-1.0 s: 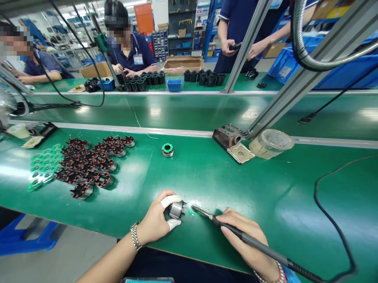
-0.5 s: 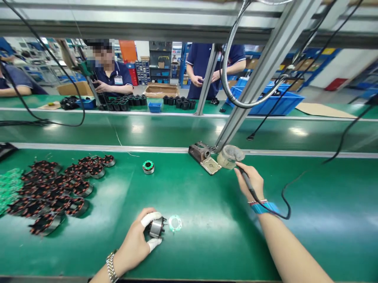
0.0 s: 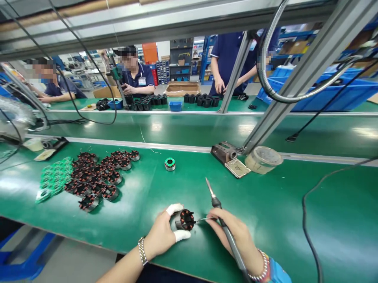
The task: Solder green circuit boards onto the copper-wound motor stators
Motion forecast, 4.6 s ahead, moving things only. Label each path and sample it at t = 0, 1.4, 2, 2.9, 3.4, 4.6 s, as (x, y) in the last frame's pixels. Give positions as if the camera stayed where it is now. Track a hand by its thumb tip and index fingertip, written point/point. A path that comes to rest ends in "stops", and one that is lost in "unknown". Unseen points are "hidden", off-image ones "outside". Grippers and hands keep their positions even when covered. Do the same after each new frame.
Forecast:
soldering iron: (223, 224) (200, 222) (199, 221) (219, 239) (212, 239) (202, 227)
green ring circuit board: (204, 219) (191, 225) (192, 224) (189, 222) (188, 221) (190, 224)
left hand: (188, 233)/(184, 209) (186, 234)/(186, 211) (185, 232)/(186, 211) (190, 231)/(186, 213) (191, 231)/(187, 214) (170, 239)/(182, 221)
right hand: (211, 220)/(208, 216) (184, 231)/(187, 211) (185, 226)/(187, 211) (208, 237)/(207, 230) (201, 235)/(199, 226) (193, 233)/(188, 216)

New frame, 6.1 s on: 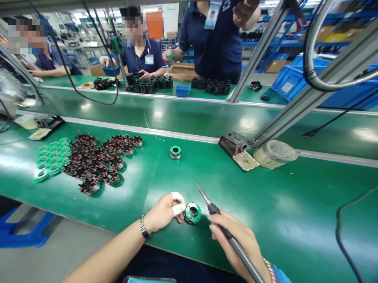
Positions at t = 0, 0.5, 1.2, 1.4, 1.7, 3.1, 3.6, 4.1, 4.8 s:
soldering iron: (227, 232) (233, 241) (236, 235) (223, 223) (211, 217) (223, 230) (227, 238) (221, 226) (206, 222)
left hand: (190, 204)/(184, 207) (189, 203)/(183, 206) (189, 202)/(182, 206) (189, 202)/(183, 206) (185, 205)/(183, 207) (184, 209)/(180, 211) (182, 209)/(180, 210) (185, 207)/(180, 210) (181, 215)/(181, 213)
right hand: (214, 223)/(207, 218) (217, 230)/(207, 226) (223, 228)/(213, 221) (207, 216)/(201, 210) (197, 217)/(193, 205) (209, 220)/(201, 214) (214, 230)/(203, 226) (206, 218)/(198, 215) (194, 219)/(192, 208)

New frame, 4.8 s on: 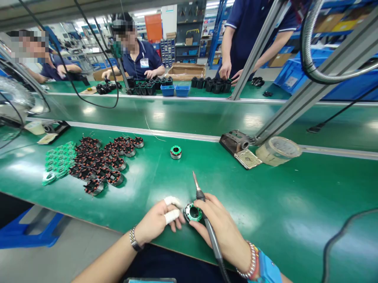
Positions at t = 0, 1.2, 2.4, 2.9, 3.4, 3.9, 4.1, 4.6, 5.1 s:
soldering iron: (207, 220) (206, 218) (219, 247) (262, 221) (266, 203) (207, 219) (207, 218) (207, 219) (216, 214)
left hand: (182, 214)/(183, 212) (189, 209)/(184, 213) (185, 211)/(183, 213) (187, 210)/(183, 212) (190, 214)/(186, 211) (184, 212)/(187, 210) (181, 210)/(182, 212) (183, 213)/(184, 216) (183, 221)/(188, 210)
right hand: (195, 217)/(193, 206) (198, 208)/(192, 205) (214, 240)/(202, 237) (247, 205)/(240, 199) (241, 186)/(240, 179) (195, 221)/(193, 206) (195, 222)/(193, 207) (195, 219)/(192, 207) (200, 220)/(200, 202)

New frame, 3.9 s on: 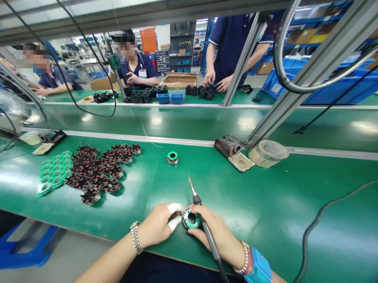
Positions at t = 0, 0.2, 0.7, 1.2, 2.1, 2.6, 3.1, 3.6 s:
soldering iron: (204, 222) (204, 222) (204, 222) (212, 217) (211, 220) (212, 219) (211, 219) (207, 217)
left hand: (181, 217)/(184, 215) (179, 215)/(180, 218) (180, 218)/(182, 221) (181, 226)/(186, 215) (184, 226)/(192, 217) (184, 214)/(188, 207) (184, 207)/(188, 209) (190, 222)/(188, 198)
right hand: (193, 226)/(190, 211) (193, 226)/(190, 211) (193, 224)/(190, 211) (198, 224)/(196, 206) (197, 223)/(195, 208) (200, 221)/(197, 206) (199, 220)/(196, 207) (195, 218)/(193, 202)

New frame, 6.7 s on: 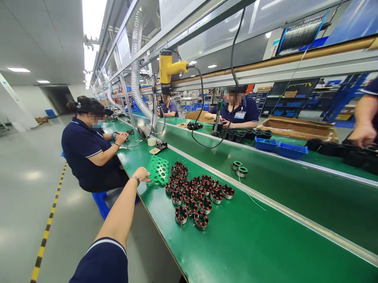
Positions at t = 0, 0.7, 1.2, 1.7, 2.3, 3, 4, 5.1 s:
panel of green circuit boards: (158, 171) outside outside outside outside outside outside outside
left hand: (153, 169)/(151, 167) (274, 259)/(262, 248) outside/(335, 277) (324, 277)/(308, 268) outside outside outside outside

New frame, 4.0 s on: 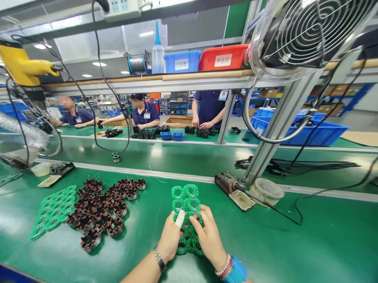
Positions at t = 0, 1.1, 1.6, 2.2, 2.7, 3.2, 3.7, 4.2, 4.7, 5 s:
panel of green circuit boards: (187, 216) (187, 213) (194, 206) (175, 207) (185, 228) (184, 227) (186, 218) (185, 214) stops
left hand: (187, 208)/(189, 212) (185, 209)/(186, 215) (173, 199)/(177, 201) (176, 204)/(184, 203) (190, 237)/(187, 224) (174, 228)/(173, 225) (198, 219)/(192, 220) (199, 213)/(195, 214) (199, 215)/(196, 211) (191, 214)/(188, 214)
right hand: (191, 214)/(191, 212) (188, 216)/(188, 218) (186, 207)/(187, 207) (177, 217)/(178, 200) (204, 232)/(200, 219) (201, 228)/(197, 225) (206, 217)/(201, 216) (211, 198)/(210, 196) (203, 212)/(197, 210) (201, 211)/(197, 212)

